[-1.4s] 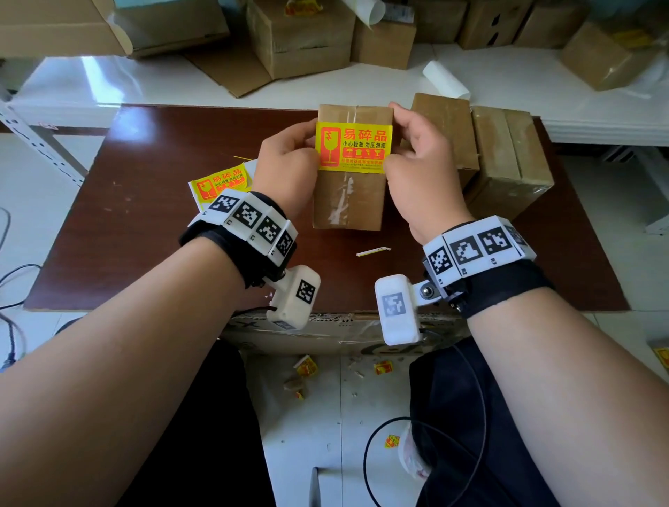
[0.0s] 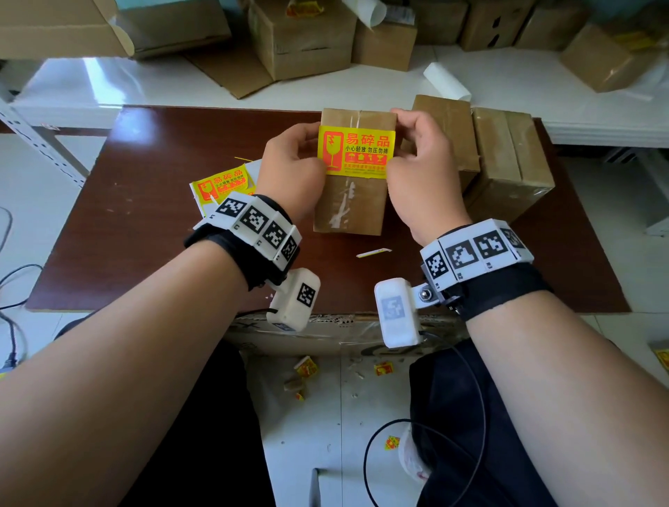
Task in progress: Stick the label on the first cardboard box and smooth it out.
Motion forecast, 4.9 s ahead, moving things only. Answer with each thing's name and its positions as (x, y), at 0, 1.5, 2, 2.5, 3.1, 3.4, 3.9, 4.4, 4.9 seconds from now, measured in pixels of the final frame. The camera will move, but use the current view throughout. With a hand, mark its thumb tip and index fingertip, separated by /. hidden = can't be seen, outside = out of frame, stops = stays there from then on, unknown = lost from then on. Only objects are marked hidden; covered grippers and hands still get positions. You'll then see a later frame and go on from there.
left hand: (316, 163)/(333, 132) (348, 149)/(334, 143) (349, 156)/(334, 144) (346, 147)/(339, 148) (351, 141)/(331, 146) (339, 158)/(333, 142) (348, 150)/(324, 143) (342, 143)/(329, 144) (321, 159)/(333, 147)
right hand: (390, 160)/(387, 121) (365, 151)/(384, 127) (365, 154)/(383, 129) (371, 146)/(385, 129) (364, 142)/(388, 126) (372, 160)/(384, 124) (365, 152)/(383, 124) (368, 142)/(387, 121) (379, 158)/(386, 119)

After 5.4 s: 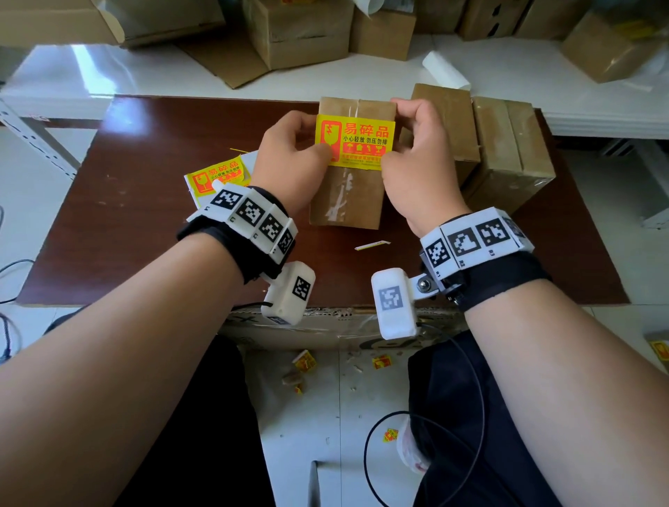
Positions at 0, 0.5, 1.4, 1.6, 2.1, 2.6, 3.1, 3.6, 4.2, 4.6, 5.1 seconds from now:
yellow fragile label: (354, 142) (354, 141) (355, 149) (356, 146) (351, 148) (361, 145) (356, 157) (360, 177) (360, 189) (358, 188) (355, 158)
left hand: (325, 149)/(332, 133) (324, 142)/(330, 132) (359, 143)/(322, 146) (339, 120)/(328, 153) (360, 131)/(308, 87) (345, 150)/(318, 103) (347, 130)/(340, 164) (336, 198)/(340, 167) (355, 195)/(348, 168) (359, 187)/(346, 165) (322, 125)/(298, 186)
right hand: (380, 153)/(387, 113) (378, 153)/(384, 111) (359, 134)/(385, 119) (384, 114)/(385, 119) (353, 138)/(381, 104) (380, 165)/(380, 102) (358, 138)/(377, 106) (376, 194)/(378, 122) (365, 195)/(374, 117) (363, 191)/(376, 115) (375, 138)/(395, 105)

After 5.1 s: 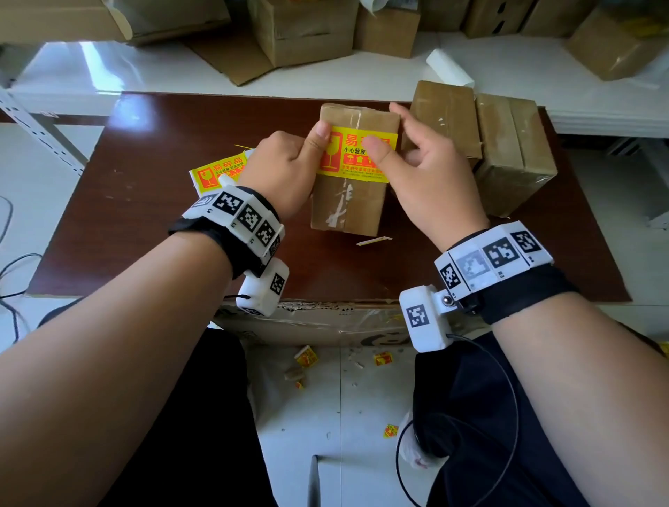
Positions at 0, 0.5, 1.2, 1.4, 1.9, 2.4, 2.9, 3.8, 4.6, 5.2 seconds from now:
small taped cardboard box: (353, 169) (354, 167) (357, 162) (359, 165) (360, 165) (365, 167) (366, 161) (349, 165) (328, 162) (385, 157)
yellow fragile label: (358, 154) (356, 147) (359, 142) (362, 144) (365, 146) (367, 146) (372, 140) (353, 143) (329, 138) (387, 131)
left hand: (325, 121)/(301, 181) (343, 112)/(303, 172) (328, 142)/(337, 137) (327, 164)/(335, 142) (330, 166)/(347, 139) (384, 158)/(344, 143) (342, 129)/(349, 139) (308, 104)/(303, 159) (293, 81)/(280, 146) (352, 115)/(352, 125)
right hand: (377, 133)/(397, 101) (391, 113)/(395, 101) (379, 148)/(390, 110) (354, 150)/(389, 110) (369, 123)/(395, 123) (387, 113)/(397, 132) (380, 113)/(398, 127) (366, 120)/(372, 115) (360, 122)/(360, 116) (426, 86)/(419, 142)

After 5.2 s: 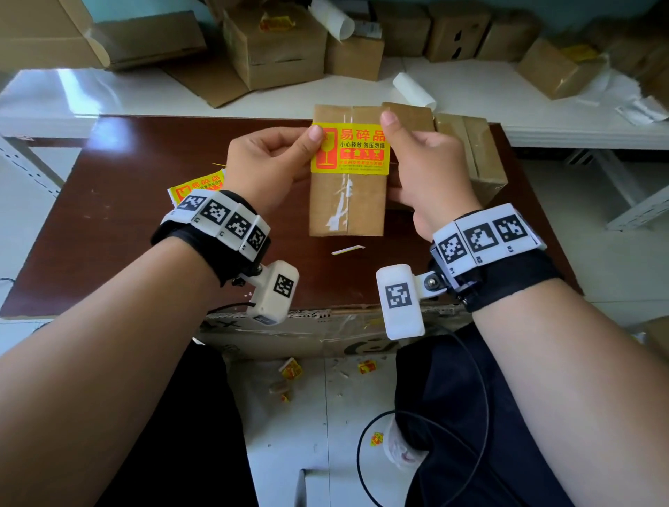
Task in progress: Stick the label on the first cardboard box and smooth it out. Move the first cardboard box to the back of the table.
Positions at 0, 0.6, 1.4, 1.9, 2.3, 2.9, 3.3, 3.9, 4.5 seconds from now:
small taped cardboard box: (349, 171) (298, 174) (309, 199) (295, 168) (277, 74) (279, 116) stops
yellow fragile label: (350, 148) (299, 134) (306, 163) (296, 128) (275, 34) (278, 81) (271, 81) stops
left hand: (318, 135)/(320, 144) (268, 114)/(264, 161) (197, 120)/(231, 149) (247, 145)/(272, 159) (228, 89)/(250, 81) (250, 111)/(270, 127) (251, 92)/(256, 107) (317, 107)/(318, 104) (395, 137)/(384, 155)
right hand: (380, 109)/(382, 157) (327, 139)/(320, 142) (369, 126)/(361, 152) (331, 130)/(316, 144) (332, 33)/(283, 61) (311, 89)/(289, 132) (325, 73)/(319, 84) (354, 86)/(337, 106) (420, 111)/(406, 121)

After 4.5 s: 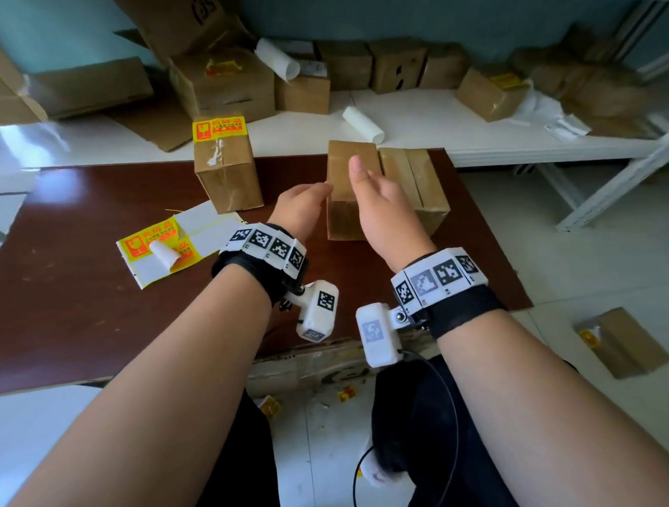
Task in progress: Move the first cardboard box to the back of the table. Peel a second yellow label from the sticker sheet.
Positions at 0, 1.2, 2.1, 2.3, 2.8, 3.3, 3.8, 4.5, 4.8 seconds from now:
plain taped cardboard box: (349, 188) (300, 185) (287, 232) stops
sheet of yellow stickers: (178, 241) (178, 241) (178, 241) (178, 241) (178, 241) (178, 241) (178, 241) (158, 239) (120, 201)
left hand: (339, 178)/(333, 192) (278, 171)/(279, 176) (172, 197)/(136, 222) (181, 240)/(115, 248) (154, 270)/(120, 256) (156, 269)/(129, 270) (154, 269)/(116, 266) (140, 249)/(130, 264) (87, 197)/(90, 221)
right hand: (355, 157)/(347, 163) (317, 162)/(309, 175) (176, 205)/(192, 193) (161, 209)/(183, 212) (161, 261)/(187, 258) (170, 280)/(191, 257) (173, 283)/(191, 256) (167, 286)/(185, 261) (147, 266)/(162, 241)

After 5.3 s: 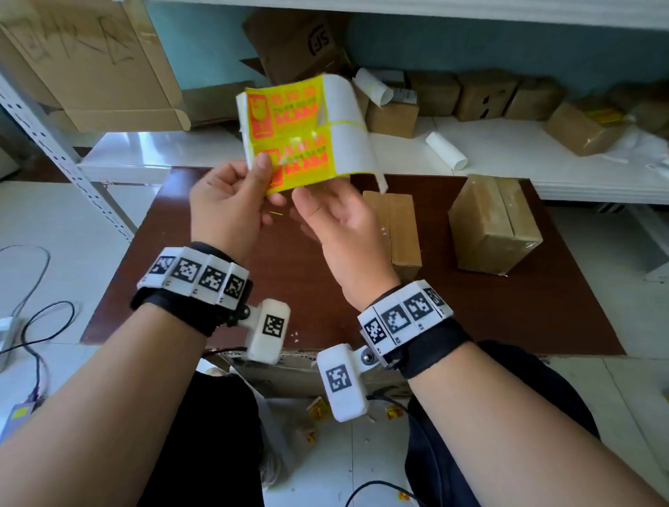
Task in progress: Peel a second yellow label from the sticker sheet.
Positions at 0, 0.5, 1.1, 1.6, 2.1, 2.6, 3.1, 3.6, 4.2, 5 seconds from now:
sheet of yellow stickers: (309, 133) (410, 160) (428, 159) (459, 147) (471, 137) (461, 139) (474, 134) (470, 134) (466, 138) (473, 141)
left hand: (264, 155)/(263, 179) (331, 162)/(344, 175) (350, 150)/(352, 172) (384, 179)/(397, 173) (396, 178)/(403, 163) (390, 182)/(405, 163) (399, 177)/(411, 157) (405, 180)/(412, 162) (400, 173)/(413, 176) (414, 179)/(393, 161)
right hand: (301, 196)/(306, 182) (384, 175)/(400, 169) (402, 201)/(404, 203) (413, 185)/(419, 164) (417, 183)/(415, 175) (413, 189)/(413, 179) (421, 184)/(419, 172) (422, 185)/(417, 178) (417, 190)/(411, 184) (424, 188)/(421, 181)

